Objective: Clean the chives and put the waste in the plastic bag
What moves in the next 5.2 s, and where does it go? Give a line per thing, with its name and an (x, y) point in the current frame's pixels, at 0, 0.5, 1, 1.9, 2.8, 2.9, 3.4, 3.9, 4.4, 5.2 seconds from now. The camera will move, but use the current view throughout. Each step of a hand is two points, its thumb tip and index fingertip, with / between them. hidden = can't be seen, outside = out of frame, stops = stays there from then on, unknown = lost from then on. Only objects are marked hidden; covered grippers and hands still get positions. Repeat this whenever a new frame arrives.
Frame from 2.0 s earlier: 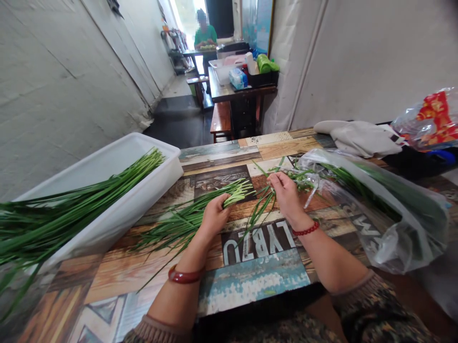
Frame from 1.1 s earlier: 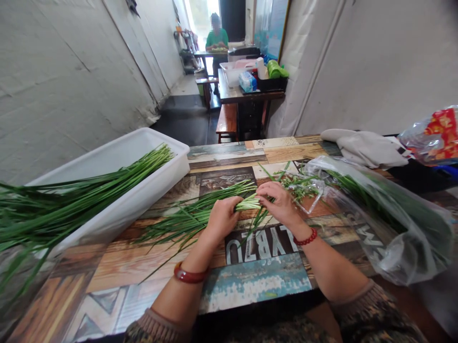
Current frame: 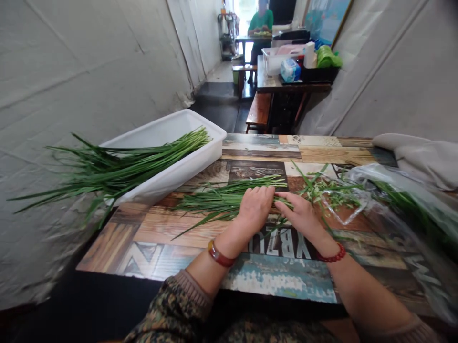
first handful of chives: (233, 201) (226, 195) (222, 189) hidden hidden hidden hidden hidden hidden hidden
thin handful of chives: (243, 184) (243, 184) (243, 184) (243, 184) (243, 184) (243, 184) (221, 194) (219, 195) (229, 194) (225, 196)
left hand: (271, 199)/(271, 194) (262, 197)/(265, 194) (255, 178)/(257, 176) (230, 163)/(230, 153) (270, 204)/(272, 205) (259, 195)/(262, 196) (255, 190)/(257, 184) (250, 191)/(252, 189) (262, 193)/(263, 192) (261, 193)/(261, 197)
right hand: (276, 202)/(273, 194) (289, 190)/(282, 188) (293, 192)/(282, 188) (334, 176)/(314, 174) (282, 212)/(274, 205) (272, 227)/(266, 217) (304, 199)/(297, 196) (279, 189)/(277, 188) (284, 183)/(278, 182) (284, 188)/(284, 170)

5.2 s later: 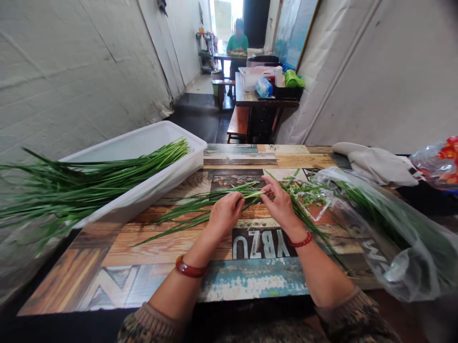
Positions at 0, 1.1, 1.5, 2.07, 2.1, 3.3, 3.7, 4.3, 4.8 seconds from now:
thin handful of chives: (208, 206) (212, 204) (205, 206) (206, 206) (205, 206) (193, 207) (200, 206) (207, 202) (208, 202)
left hand: (243, 201)/(243, 204) (245, 204)/(242, 211) (238, 201)/(236, 204) (244, 204)/(241, 207) (244, 204)/(241, 207) (228, 195)/(227, 198) (233, 196)/(233, 199) (239, 199)/(235, 207) (241, 200)/(236, 209)
right hand: (264, 194)/(262, 178) (261, 195)/(256, 189) (261, 199)/(263, 205) (255, 194)/(254, 197) (256, 193)/(255, 196) (265, 193)/(262, 193) (260, 198)/(259, 199) (264, 193)/(260, 194) (255, 198)/(255, 199)

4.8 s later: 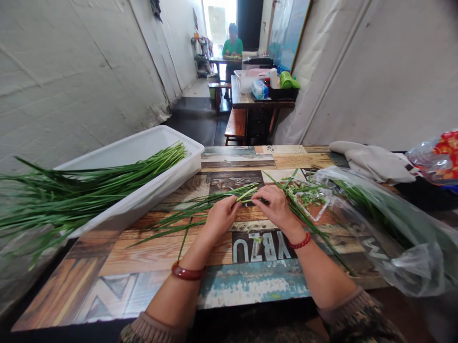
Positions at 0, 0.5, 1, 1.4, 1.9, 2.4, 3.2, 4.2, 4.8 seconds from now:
thin handful of chives: (206, 207) (204, 206) (202, 207) (205, 212) (203, 211) (202, 211) (198, 212) (200, 216) (194, 218)
left hand: (240, 203)/(235, 212) (234, 198)/(232, 203) (233, 194)/(234, 198) (241, 203)/(242, 205) (236, 199)/(233, 206) (236, 198)/(238, 198) (230, 196)/(229, 198) (237, 202)/(238, 205) (230, 196)/(231, 200)
right hand: (253, 200)/(253, 201) (271, 186)/(266, 191) (263, 193)/(261, 194) (260, 193)/(257, 195) (260, 196)/(257, 193) (256, 197)/(254, 198) (259, 193)/(256, 194) (255, 192)/(252, 189) (257, 191)/(255, 193)

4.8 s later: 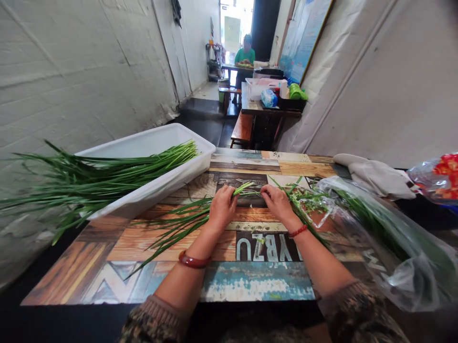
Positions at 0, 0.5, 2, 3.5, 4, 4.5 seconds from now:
thin handful of chives: (202, 212) (214, 211) (215, 215) (239, 202) (256, 196) (256, 202)
left hand: (238, 194)/(237, 199) (247, 203)/(242, 209) (251, 210)/(252, 212) (234, 203)/(236, 203) (251, 202)/(252, 194) (249, 190)/(248, 190)
right hand: (263, 193)/(260, 194) (272, 192)/(268, 196) (265, 199)/(262, 198) (281, 187)/(280, 187) (284, 184)/(281, 186) (281, 187)/(277, 188)

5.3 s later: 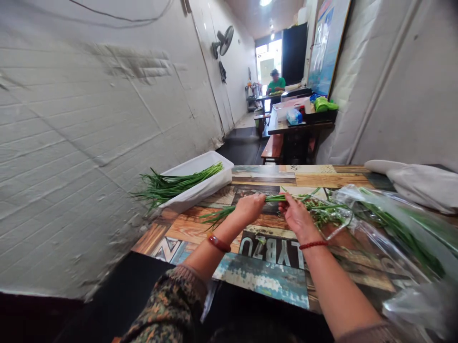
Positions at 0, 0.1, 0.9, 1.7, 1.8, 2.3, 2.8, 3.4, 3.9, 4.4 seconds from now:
thin handful of chives: (247, 204) (229, 195) hidden hidden hidden hidden hidden hidden hidden hidden
translucent plastic bag: (404, 243) (404, 243) (404, 243) (447, 244) (446, 236) (455, 236) (325, 231) (314, 233) (318, 235) (332, 238)
thick tied bundle of chives: (404, 233) (404, 233) (404, 233) (425, 232) (428, 227) (434, 227) (324, 228) (312, 228) (313, 229) (323, 229)
left hand: (262, 201)/(262, 201) (248, 191)/(249, 191) (237, 181)/(238, 173) (289, 237)/(300, 225) (289, 237)/(300, 225) (300, 225)/(303, 206) (268, 199)/(269, 195) (266, 204)/(268, 201) (271, 205)/(272, 200) (274, 205)/(277, 205)
right hand: (284, 193)/(283, 194) (284, 193)/(281, 194) (272, 193)/(272, 194) (390, 214)/(393, 203) (389, 215)/(404, 199) (387, 212)/(391, 196) (290, 224)/(286, 209) (276, 229)/(279, 204) (285, 224)/(283, 206) (288, 225)/(291, 207)

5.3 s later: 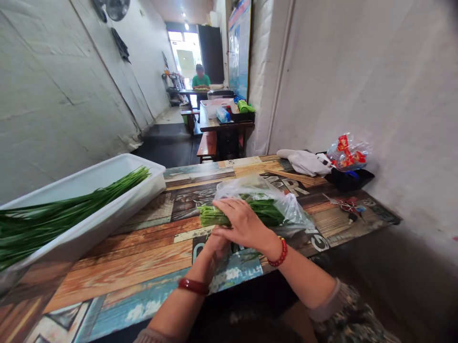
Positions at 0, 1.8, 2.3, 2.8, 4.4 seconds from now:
translucent plastic bag: (265, 210) (270, 201) (229, 178) (216, 184) (213, 189)
thick tied bundle of chives: (243, 213) (165, 237) (158, 235) stops
pile of chive scraps: (252, 191) (252, 191) (252, 191) (252, 191) (209, 188)
left hand: (239, 218)/(239, 208) (211, 230)/(208, 202) (222, 194)/(225, 188) (222, 193)/(213, 179) unknown
right hand: (216, 227)/(213, 201) (271, 205)/(280, 191) (236, 188)/(239, 167) (264, 186)/(260, 179) (217, 186)/(214, 184)

